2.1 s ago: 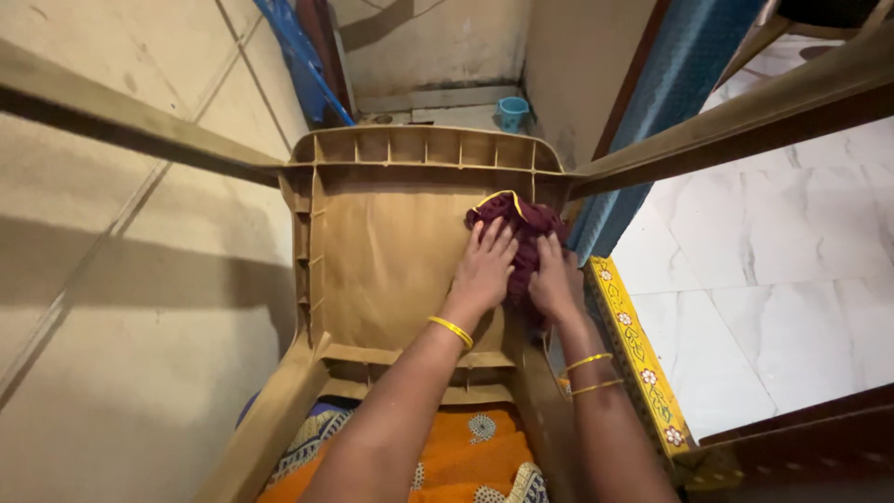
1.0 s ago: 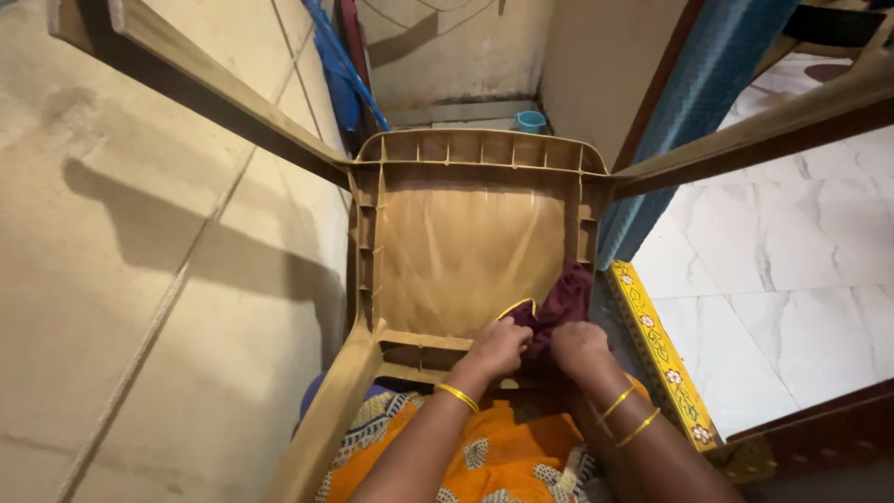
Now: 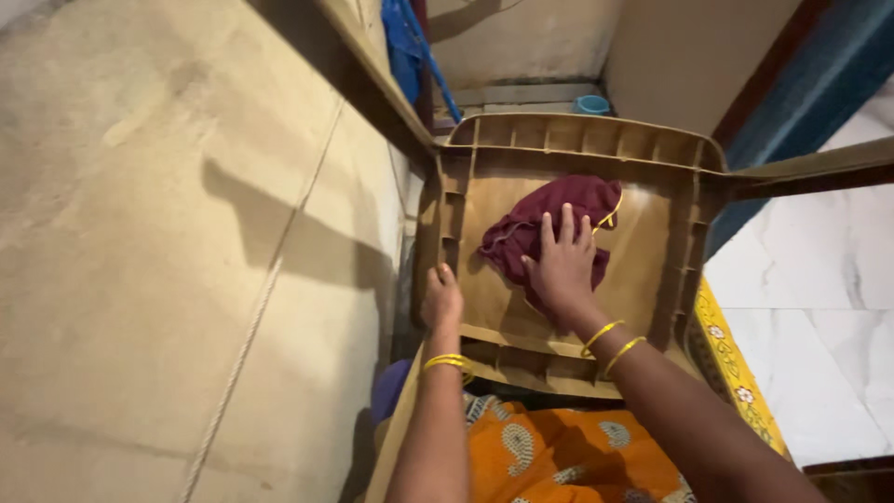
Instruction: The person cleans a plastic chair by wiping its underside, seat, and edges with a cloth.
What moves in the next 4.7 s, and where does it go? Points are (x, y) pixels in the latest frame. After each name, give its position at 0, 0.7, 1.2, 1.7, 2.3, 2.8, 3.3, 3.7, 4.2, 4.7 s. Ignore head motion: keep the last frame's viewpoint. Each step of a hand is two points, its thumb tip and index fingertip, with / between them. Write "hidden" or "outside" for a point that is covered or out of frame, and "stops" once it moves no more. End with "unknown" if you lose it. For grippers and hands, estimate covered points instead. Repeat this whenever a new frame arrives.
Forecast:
tan plastic chair: (566, 251) (575, 253) (583, 248) (565, 256) (566, 258) (559, 255) (560, 270) (558, 268) (564, 269) (578, 267)
maroon cloth with yellow trim: (550, 232) (445, 170) (444, 203) (495, 202) (469, 285) (539, 333) (627, 359) (594, 243) (592, 248) (587, 263)
left hand: (443, 265)/(436, 270) (425, 266)/(435, 273) (436, 265)/(436, 260) (428, 263)/(434, 269) (432, 268)/(432, 273) (426, 269)/(432, 274) (430, 275)/(428, 274) (438, 274)/(432, 276) (473, 245)/(442, 225) (593, 97)/(578, 86)
right hand: (524, 258)/(546, 216) (454, 222)/(455, 192) (463, 250)/(463, 237) (522, 220)/(510, 190) (478, 334)/(469, 316) (558, 364)/(545, 358) (651, 380)/(657, 385) (636, 197)/(626, 184) (571, 315)/(571, 273) (575, 339)/(573, 294)

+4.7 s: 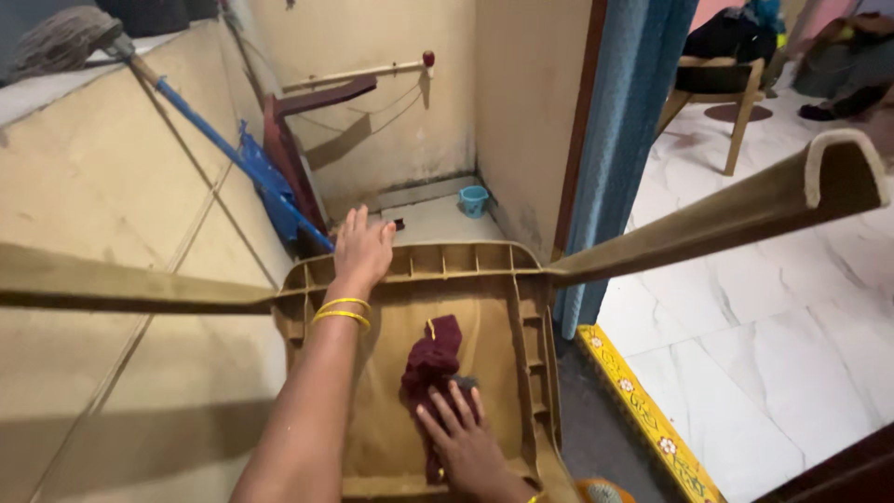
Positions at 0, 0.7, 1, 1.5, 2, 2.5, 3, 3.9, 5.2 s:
tan plastic chair: (419, 380) (417, 389) (399, 400) (365, 421) (355, 435) (362, 426) (362, 422) (389, 421) (409, 420)
maroon cloth with yellow trim: (433, 370) (433, 377) (424, 391) (404, 303) (448, 287) (494, 287) (476, 319) (385, 315) (330, 350)
left hand: (391, 222)/(380, 213) (395, 232)/(382, 257) (368, 231)/(358, 256) (344, 251)/(334, 268) (334, 261)/(326, 280) (333, 255)/(331, 270) (328, 254)/(326, 271) (338, 255)/(329, 269) (299, 258)/(297, 278)
right hand: (438, 454)/(423, 408) (437, 454)/(420, 419) (447, 476)/(427, 446) (429, 241)/(437, 231) (366, 231)/(387, 232) (497, 227)/(507, 228) (463, 265)/(469, 253) (427, 224)/(459, 247) (442, 228)/(470, 249)

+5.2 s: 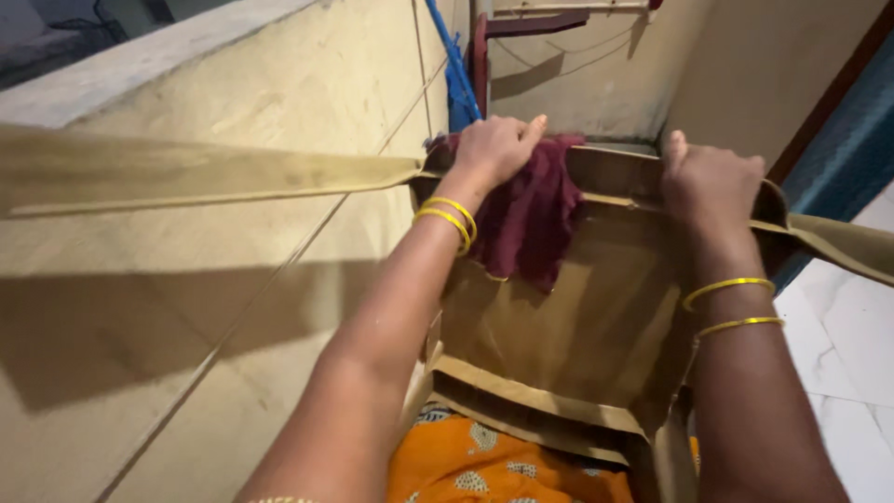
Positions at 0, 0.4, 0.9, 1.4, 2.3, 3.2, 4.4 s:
maroon cloth with yellow trim: (527, 210) (487, 196) (489, 202) (492, 207) (497, 231) (505, 182) (564, 209)
left hand: (541, 118)/(522, 141) (456, 110)/(451, 136) (466, 146)/(447, 146) (482, 164)/(461, 155) (511, 203)/(503, 217) (517, 147)/(490, 154) (591, 225)/(597, 213)

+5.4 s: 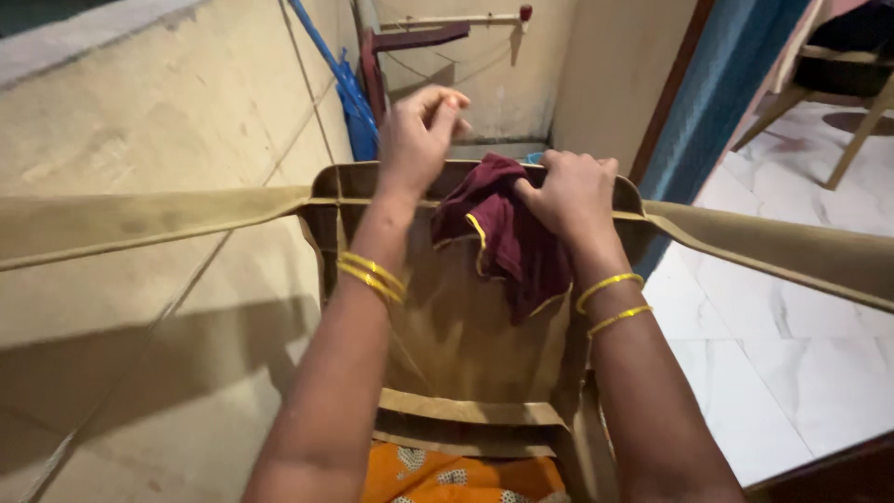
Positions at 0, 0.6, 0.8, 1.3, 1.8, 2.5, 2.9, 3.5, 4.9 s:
tan plastic chair: (468, 307) (457, 309) (454, 302) (451, 303) (444, 302) (447, 304) (450, 301) (454, 295) (452, 304)
maroon cloth with yellow trim: (506, 235) (531, 243) (587, 207) (499, 175) (597, 176) (671, 234) (596, 207) (604, 236) (561, 220)
left hand: (456, 108)/(465, 112) (461, 137)/(444, 168) (461, 138)/(444, 171) (462, 139)/(448, 173) (462, 142)/(446, 175) (463, 141)/(447, 172) (462, 141)/(447, 173) (471, 137)/(457, 166) (462, 142)/(449, 173)
right hand: (515, 184)/(545, 170) (565, 175)/(554, 152) (623, 156)/(611, 155) (475, 149)/(488, 152) (594, 157)/(599, 165) (685, 204)/(684, 173) (607, 208)/(631, 178) (597, 219)/(602, 203) (567, 208)/(577, 199)

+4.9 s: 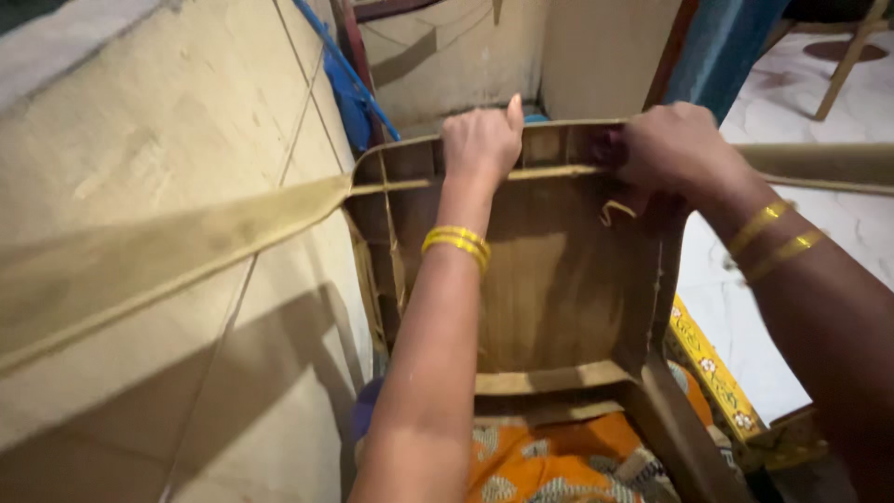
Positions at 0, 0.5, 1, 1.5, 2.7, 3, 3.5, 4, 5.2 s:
maroon cloth with yellow trim: (626, 175) (726, 163) (814, 158) hidden (584, 169) (586, 180) (547, 185) (552, 195) (661, 149)
right hand: (634, 161)/(642, 151) (701, 150)/(696, 152) (828, 187)/(836, 163) (834, 239)/(832, 212) (568, 153)/(578, 154) (566, 147)/(587, 154) (517, 185)/(529, 164) (543, 191)/(550, 172) (671, 122)/(671, 134)

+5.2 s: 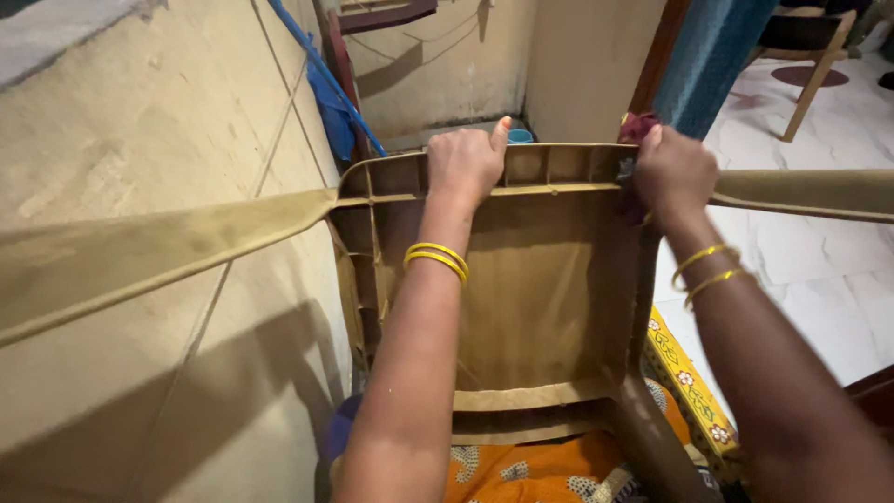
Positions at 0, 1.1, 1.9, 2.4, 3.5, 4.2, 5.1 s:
tan plastic chair: (500, 293) (504, 294) (494, 296) (509, 281) (520, 268) stops
maroon cloth with yellow trim: (640, 165) (647, 178) (565, 188) (527, 284) (532, 291) (518, 248) (483, 254)
left hand: (508, 122)/(481, 158) (502, 121)/(480, 154) (501, 120)/(477, 156) (497, 121)/(477, 150) (518, 285)/(500, 255) (536, 297)/(529, 274) (457, 264)/(428, 241)
right hand: (649, 139)/(650, 150) (644, 193)/(655, 167) (575, 178)/(575, 157) (531, 301)/(537, 270) (539, 275)/(535, 255) (552, 271)/(551, 249) (506, 317)/(500, 286)

